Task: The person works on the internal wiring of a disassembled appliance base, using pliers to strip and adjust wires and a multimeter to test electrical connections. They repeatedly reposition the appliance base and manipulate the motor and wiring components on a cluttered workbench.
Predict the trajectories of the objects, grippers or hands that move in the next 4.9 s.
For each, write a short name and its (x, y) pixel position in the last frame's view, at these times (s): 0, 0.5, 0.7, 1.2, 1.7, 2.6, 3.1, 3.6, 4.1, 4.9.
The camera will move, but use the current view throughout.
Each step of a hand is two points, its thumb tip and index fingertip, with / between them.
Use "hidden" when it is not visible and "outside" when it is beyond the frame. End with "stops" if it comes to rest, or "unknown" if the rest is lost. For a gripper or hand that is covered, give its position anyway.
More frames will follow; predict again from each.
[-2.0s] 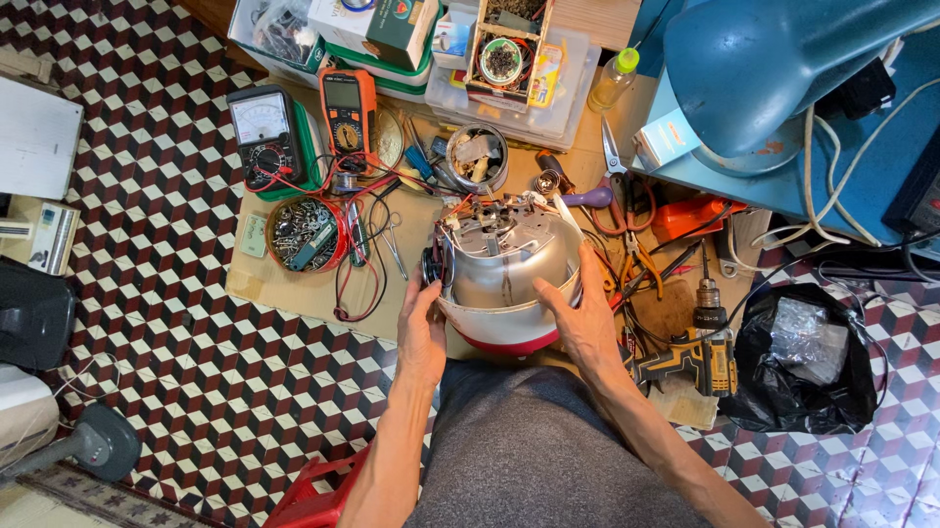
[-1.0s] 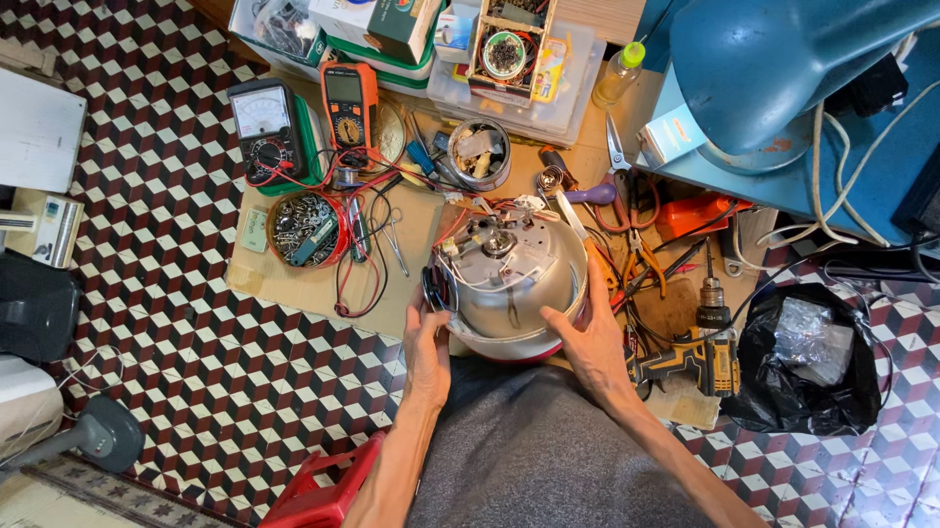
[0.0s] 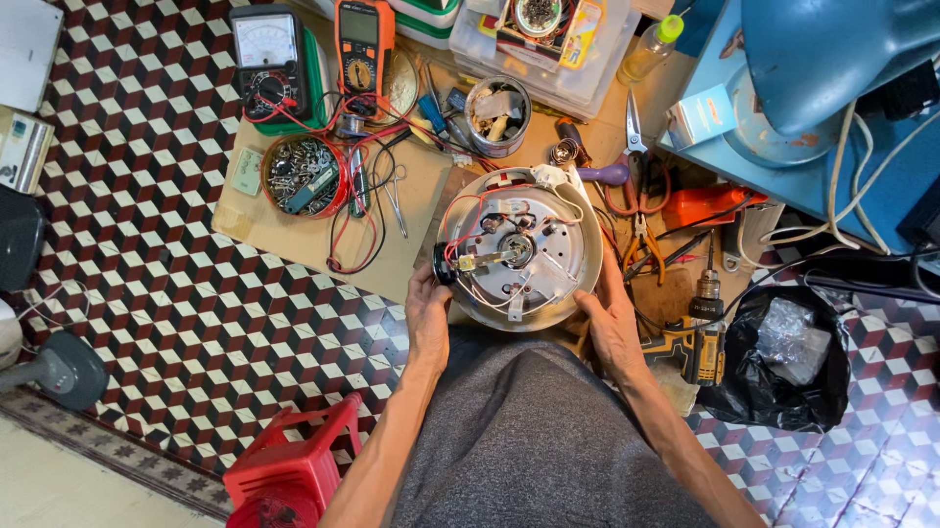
disassembled red and white rice cooker with exposed wiring: (519, 252) (523, 251) (536, 244) (540, 242) (553, 243) stops
left hand: (446, 290)/(437, 260) (454, 289)/(445, 264) (463, 287)/(451, 260) (467, 277)/(456, 255) (463, 262)/(471, 254) (464, 253)/(469, 252) stops
right hand: (578, 297)/(597, 234) (588, 292)/(599, 236) (602, 291)/(608, 235) (596, 276)/(615, 234) (607, 265)/(620, 237) (600, 248)/(600, 239) (597, 239)/(613, 228) (587, 234)/(618, 225) (586, 236)/(615, 229) (591, 235)/(605, 231)

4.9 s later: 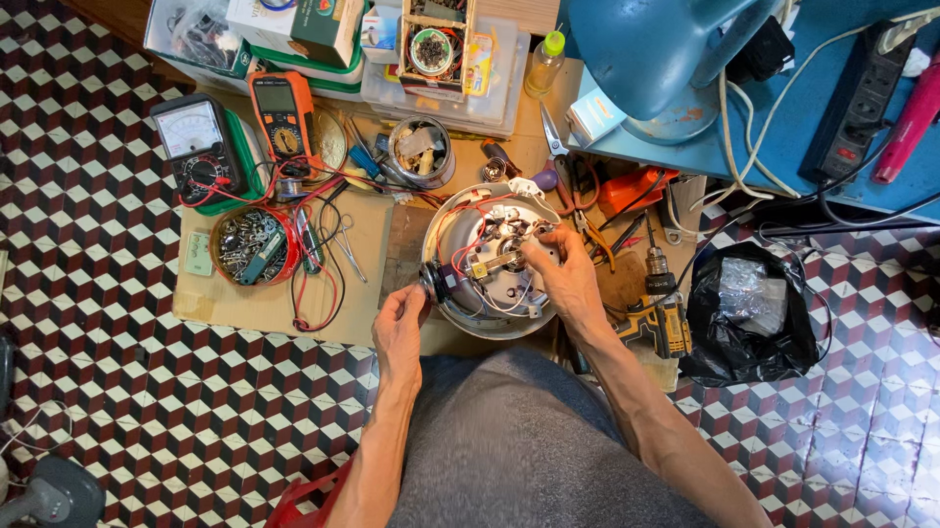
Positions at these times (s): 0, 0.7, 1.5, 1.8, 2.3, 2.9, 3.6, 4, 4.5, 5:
left hand: (416, 290)/(422, 290) (416, 292)/(421, 288) (416, 291)/(416, 281) (417, 291)/(418, 285) (416, 290)/(421, 288) (433, 290)/(427, 283) (413, 288)/(420, 281) (418, 287)/(420, 280) (396, 283)/(419, 279) (422, 276)/(427, 266)
right hand: (527, 249)/(542, 242) (574, 245)/(577, 234) (570, 263)/(552, 266) (572, 262)/(554, 263) (572, 262)/(552, 267) (572, 260)/(553, 262) (572, 260)/(553, 261) (573, 261)/(553, 261) (568, 262)/(550, 262) (561, 269)/(549, 263)

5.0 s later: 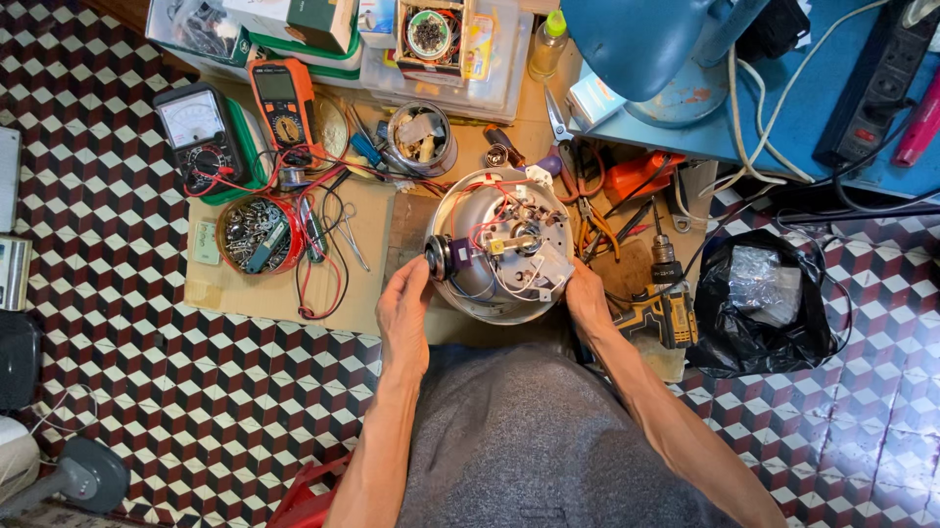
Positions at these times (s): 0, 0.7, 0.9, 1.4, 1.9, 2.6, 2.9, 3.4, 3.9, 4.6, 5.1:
disassembled red and white rice cooker with exposed wiring: (501, 245) (468, 242) (465, 242) (462, 242) (467, 240) (493, 224) (497, 219) (490, 221) (477, 220) (471, 217) (468, 212)
left hand: (419, 268)/(426, 258) (378, 273)/(388, 267) (375, 276)/(386, 268) (376, 275)/(384, 269) (378, 254)/(386, 255) (416, 178)/(415, 192) (420, 164)/(423, 182) (418, 159)/(418, 176) (415, 149)/(414, 160) (403, 150)/(404, 158) (397, 146)/(396, 157)
right hand: (564, 260)/(553, 255) (547, 240)/(538, 228) (545, 241)/(532, 224) (539, 239)/(530, 229) (540, 235)/(541, 240) (561, 236)/(558, 252) (564, 237)/(563, 254) (555, 243)/(558, 264) (541, 240)/(540, 269) (520, 189)/(509, 146) (558, 203)/(558, 180)

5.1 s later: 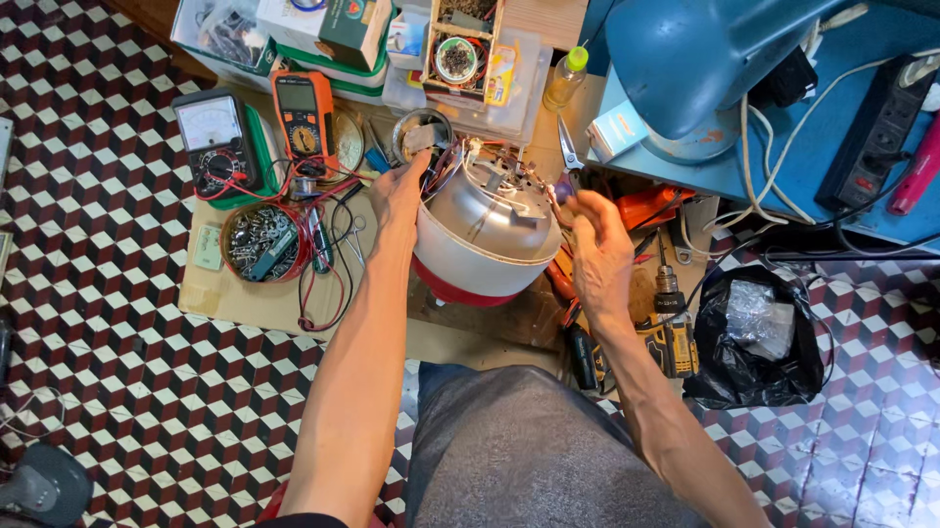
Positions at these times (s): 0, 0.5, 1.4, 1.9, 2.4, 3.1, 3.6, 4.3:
right hand: (582, 219)/(581, 197) (567, 288)/(593, 290) (574, 287)/(584, 284) (578, 286)/(579, 287) (581, 284)/(581, 284) (574, 285)/(575, 295) (575, 284)/(575, 307) (577, 287)/(577, 286)

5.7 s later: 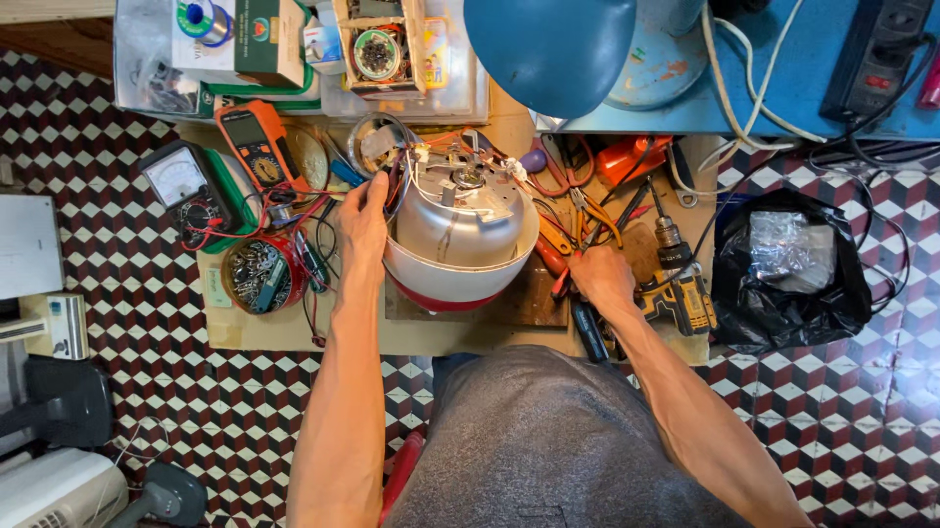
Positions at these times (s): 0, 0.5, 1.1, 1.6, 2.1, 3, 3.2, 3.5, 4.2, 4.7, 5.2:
disassembled red and white rice cooker with exposed wiring: (460, 227) (474, 238) (490, 245) (459, 276) (468, 295) (455, 295) (446, 292) (438, 315) (455, 285) stops
red and black needle-nose pliers: (568, 271) (575, 261) (589, 254) (580, 302) (544, 333) (582, 354) (620, 342) (656, 307) (563, 275) (560, 272) (554, 271)
left hand: (379, 177)/(380, 180) (479, 202)/(448, 164) (502, 255)/(477, 221) (475, 321)/(456, 298) (483, 361)/(484, 341) (486, 342)/(481, 327) (487, 339)/(481, 321) (467, 338)/(397, 303) (495, 276)/(406, 255) (486, 276)/(404, 257) (485, 273)/(405, 258)
right hand: (568, 259)/(580, 282) (576, 264)/(584, 271) (592, 250)/(592, 260) (589, 320)/(569, 298) (552, 347)/(532, 339) (579, 379)/(557, 309) (608, 373)/(609, 287) (651, 334)/(640, 255) (583, 289)/(600, 273) (583, 282)/(591, 259) (573, 279)/(594, 264)

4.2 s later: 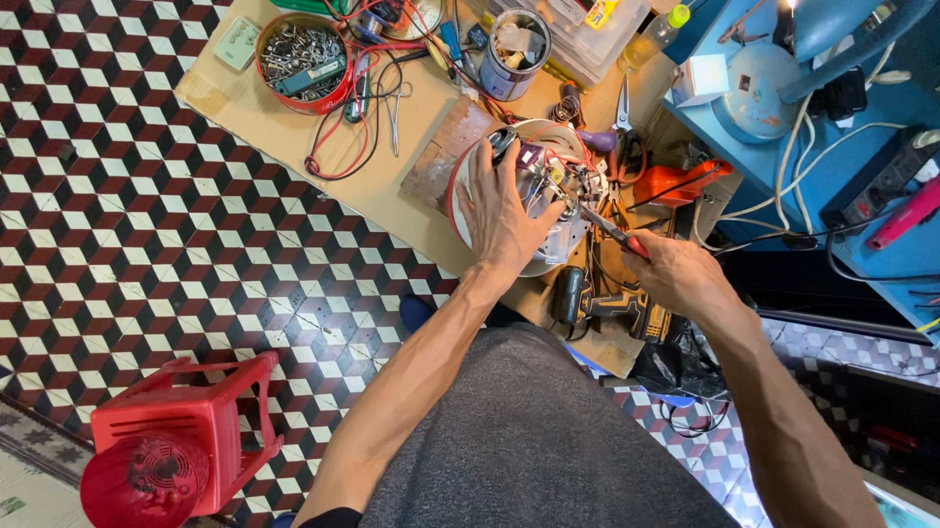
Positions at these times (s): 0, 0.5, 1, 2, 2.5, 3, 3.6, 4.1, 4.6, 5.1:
disassembled red and white rice cooker with exposed wiring: (526, 195) (528, 191) (525, 192) (522, 195) (525, 196) (543, 208) (526, 204) (520, 183) (518, 179) (536, 173)
red and black needle-nose pliers: (620, 236) (619, 232) (620, 228) (600, 216) (615, 223) (619, 261) (582, 254) (617, 204) (617, 194) (627, 192)
left hand: (561, 208)/(511, 140) (558, 203)/(511, 140) (555, 201)/(510, 141) (551, 203)/(510, 144) (551, 206)/(509, 144) (535, 201)/(493, 150) (498, 147)/(476, 139) (439, 131)/(436, 137) (439, 125)/(438, 131) (467, 118)/(455, 116)
right hand: (624, 257)/(634, 256) (629, 251)/(634, 242) (626, 243)/(638, 244) (628, 229)/(633, 238) (627, 236)/(648, 237) (602, 264)/(594, 275) (562, 250)/(559, 248) (596, 209)/(591, 214) (597, 201)/(594, 205) (602, 193)/(600, 197)

